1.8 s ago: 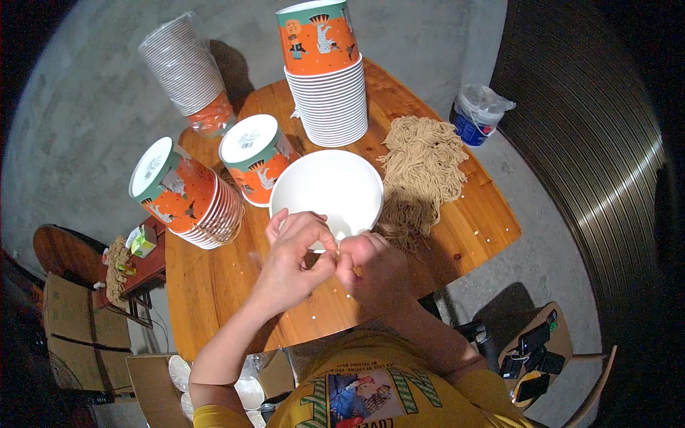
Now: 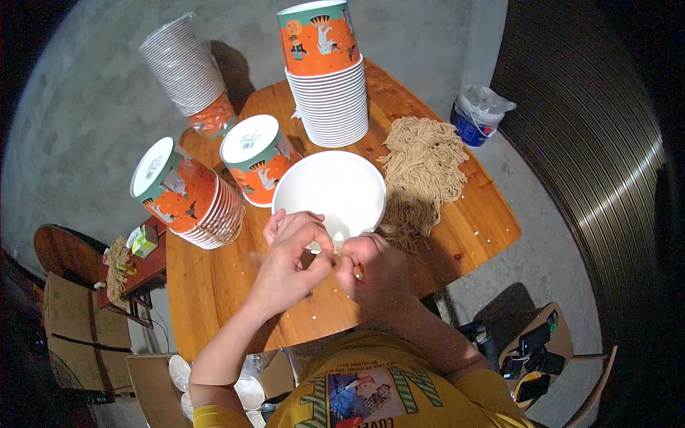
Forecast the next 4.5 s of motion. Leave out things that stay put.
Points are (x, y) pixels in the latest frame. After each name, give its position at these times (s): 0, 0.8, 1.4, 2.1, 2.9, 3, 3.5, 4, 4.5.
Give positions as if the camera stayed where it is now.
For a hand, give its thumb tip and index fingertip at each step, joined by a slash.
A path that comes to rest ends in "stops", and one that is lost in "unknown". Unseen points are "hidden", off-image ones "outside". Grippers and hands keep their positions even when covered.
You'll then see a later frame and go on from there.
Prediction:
left hand: (327, 257)/(322, 251) (335, 258)/(329, 249) (332, 257)/(326, 251) (332, 261)/(328, 252) (329, 276)/(330, 272) (337, 275)/(339, 271) (338, 274)/(337, 273) (338, 276)/(336, 275) (338, 274)/(331, 272)
right hand: (345, 255)/(350, 247) (344, 257)/(351, 248) (346, 256)/(354, 248) (344, 260)/(352, 251) (352, 274)/(357, 258) (353, 272)/(357, 263) (349, 277)/(351, 267) (349, 278)/(352, 268) (352, 270)/(355, 262)

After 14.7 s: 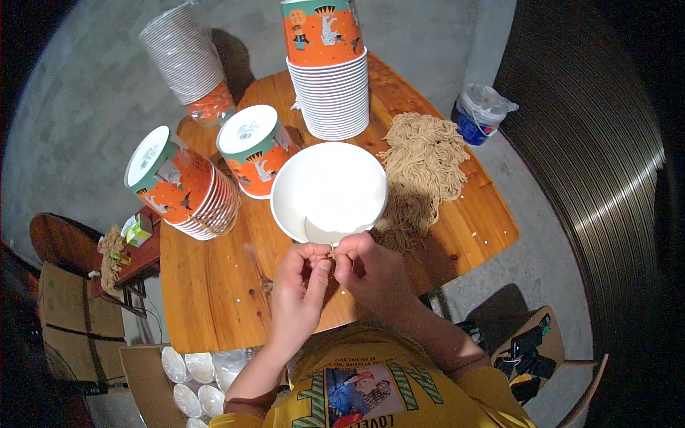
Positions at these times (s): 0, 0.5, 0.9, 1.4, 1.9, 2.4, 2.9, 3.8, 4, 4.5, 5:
left hand: (324, 260)/(323, 251) (325, 258)/(321, 255) (324, 260)/(317, 256) (332, 260)/(328, 252) (322, 256)/(318, 253) (315, 252)/(317, 250) (319, 251)/(325, 255) (318, 256)/(326, 256) (314, 255)/(320, 258) (293, 265)/(301, 273) (290, 258)/(300, 266)
right hand: (337, 258)/(344, 248) (337, 259)/(344, 252) (336, 259)/(342, 250) (338, 261)/(344, 255) (342, 272)/(345, 266) (351, 265)/(355, 257) (350, 262)/(354, 256) (348, 261)/(353, 254) (348, 260)/(352, 253) (342, 264)/(344, 256) (341, 268)/(343, 262)

